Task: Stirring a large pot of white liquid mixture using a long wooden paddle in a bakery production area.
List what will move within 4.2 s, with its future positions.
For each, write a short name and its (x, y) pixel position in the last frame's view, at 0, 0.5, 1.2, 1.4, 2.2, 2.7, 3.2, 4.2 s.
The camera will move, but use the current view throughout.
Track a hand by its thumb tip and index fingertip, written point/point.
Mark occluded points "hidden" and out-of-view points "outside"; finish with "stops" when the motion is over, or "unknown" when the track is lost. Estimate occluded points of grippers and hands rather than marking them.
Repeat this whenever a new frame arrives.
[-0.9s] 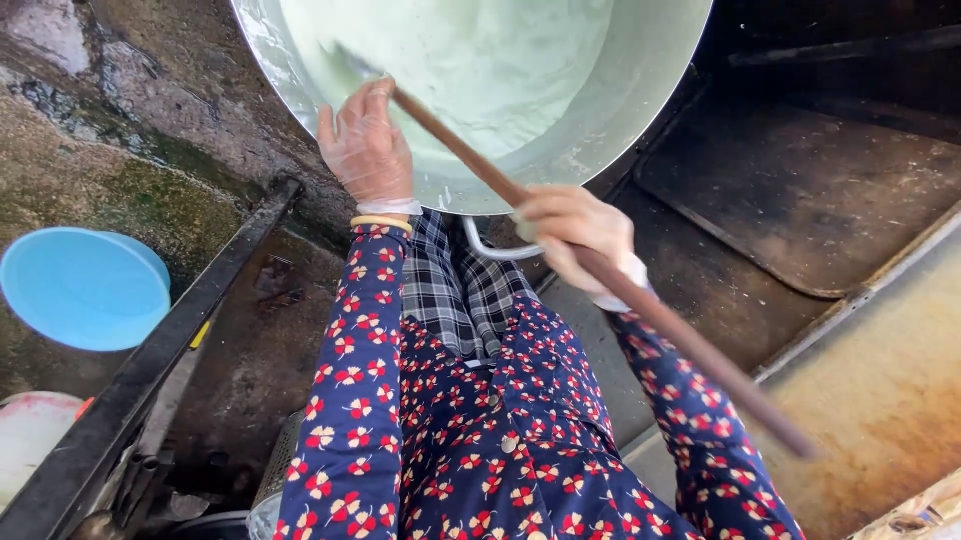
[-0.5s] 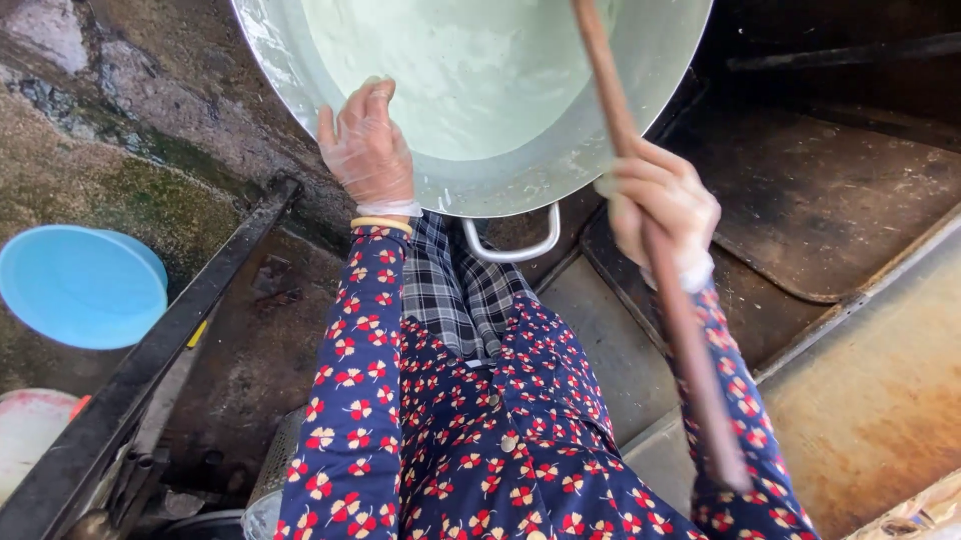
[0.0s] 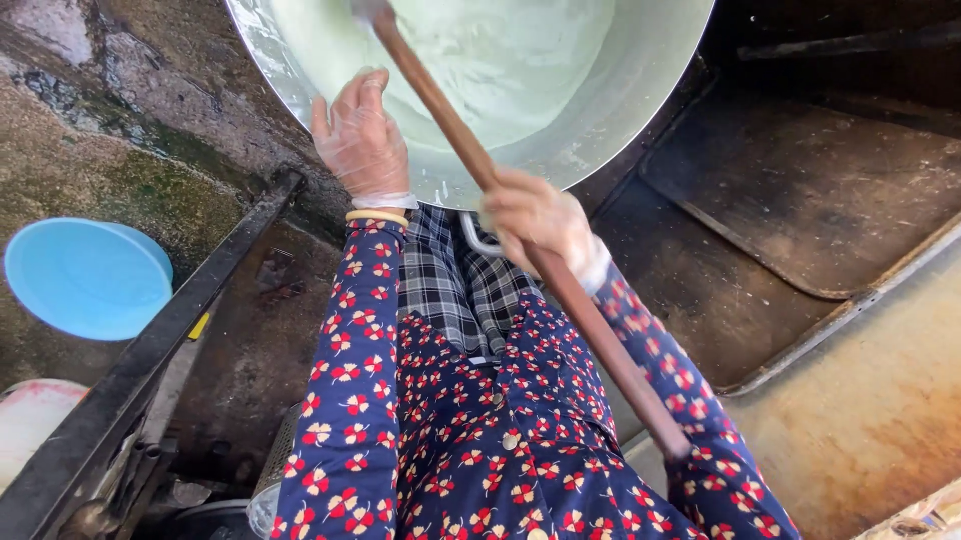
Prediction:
long wooden-handled stirring paddle: (514, 213) (708, 264) (684, 224) (692, 266) (727, 226) (524, 178) (754, 272) (748, 221)
right hand: (504, 227)/(493, 224) (686, 254)/(657, 262) (652, 198)/(628, 204) (668, 256)/(640, 271) (706, 214)/(679, 211) (515, 193)/(509, 182) (728, 256)/(691, 253) (774, 221)/(719, 226)

